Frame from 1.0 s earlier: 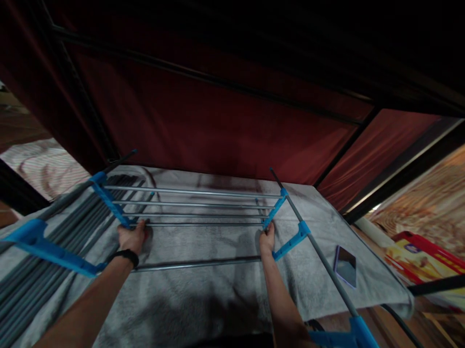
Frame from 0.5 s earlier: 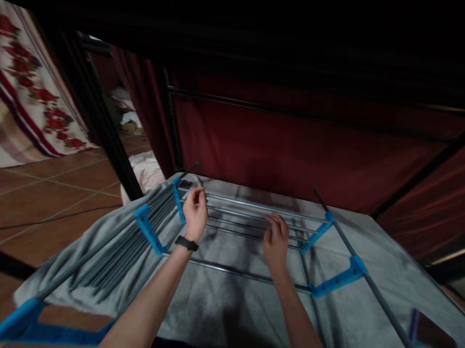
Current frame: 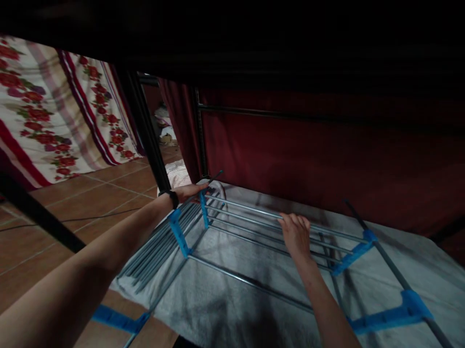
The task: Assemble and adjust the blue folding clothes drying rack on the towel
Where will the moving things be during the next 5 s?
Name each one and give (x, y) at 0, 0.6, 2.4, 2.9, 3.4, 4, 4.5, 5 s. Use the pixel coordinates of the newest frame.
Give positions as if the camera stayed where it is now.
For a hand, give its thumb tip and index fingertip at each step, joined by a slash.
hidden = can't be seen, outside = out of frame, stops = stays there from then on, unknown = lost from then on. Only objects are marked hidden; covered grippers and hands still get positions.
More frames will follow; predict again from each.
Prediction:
left hand: (214, 183)/(207, 192) (216, 190)/(210, 196) (221, 194)/(215, 195) (221, 191)/(215, 196) (218, 181)/(215, 193) (218, 181)/(215, 195) (210, 176)/(212, 191) (245, 181)/(243, 171)
right hand: (281, 220)/(279, 216) (281, 220)/(279, 216) (366, 212)/(362, 218) (366, 226)/(359, 226) (367, 228)/(364, 230) (365, 227)/(360, 229) (371, 221)/(365, 223) (308, 207)/(306, 199)

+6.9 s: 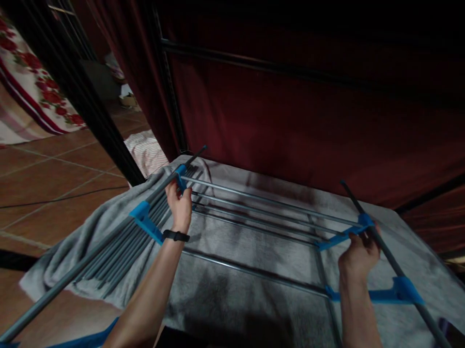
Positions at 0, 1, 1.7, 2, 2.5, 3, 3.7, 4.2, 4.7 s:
left hand: (189, 189)/(181, 178) (193, 217)/(182, 204) (206, 288)/(209, 267) (206, 287)/(209, 267) (206, 287)/(208, 267) (208, 289)/(210, 268) (200, 264)/(204, 253) (192, 215)/(186, 205) (193, 209)/(193, 210)
right hand: (350, 233)/(370, 223) (317, 257)/(332, 250) (273, 308)/(265, 290) (272, 310)/(263, 291) (264, 267)/(254, 258) (271, 243)/(262, 238) (311, 256)/(317, 246) (319, 245)/(325, 239) (319, 244)/(322, 246)

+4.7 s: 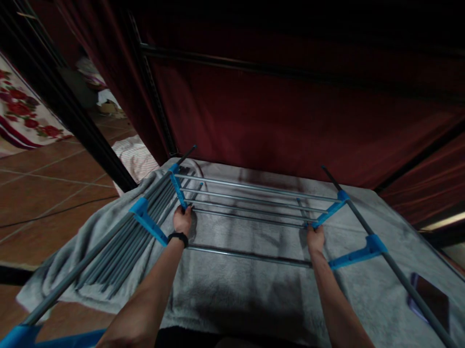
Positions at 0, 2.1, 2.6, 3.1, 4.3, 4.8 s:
blue and gray metal drying rack: (249, 219) (252, 214) (253, 211) stops
left hand: (189, 208)/(189, 209) (196, 204)/(196, 202) (194, 187)/(182, 172) (196, 187)/(180, 172) (200, 204)/(192, 194) unknown
right hand: (310, 226)/(312, 228) (311, 220)/(315, 221) (320, 212)/(339, 203) (322, 211)/(342, 203) (312, 221)/(314, 219) unknown

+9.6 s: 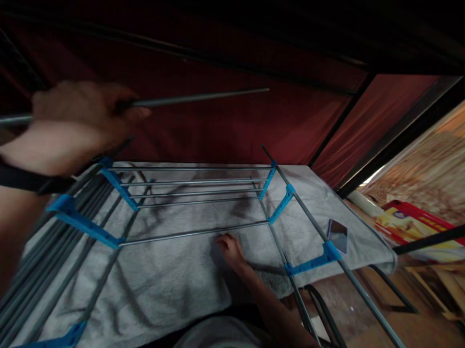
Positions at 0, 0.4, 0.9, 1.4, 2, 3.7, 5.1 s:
gray metal rod: hidden (188, 201) (191, 251) (197, 246) (198, 240) (202, 231) (203, 230)
right hand: (221, 243)/(215, 244) (235, 234)/(230, 232) (246, 228)/(245, 223) (255, 223)/(253, 223) (255, 221)/(254, 222) unknown

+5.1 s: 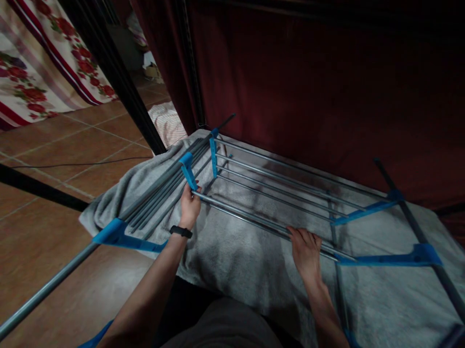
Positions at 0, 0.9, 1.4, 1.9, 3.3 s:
right hand: (293, 237)/(287, 229) (289, 234)/(286, 231) (283, 230)/(286, 231) (285, 230)/(285, 230) (290, 228)/(293, 232)

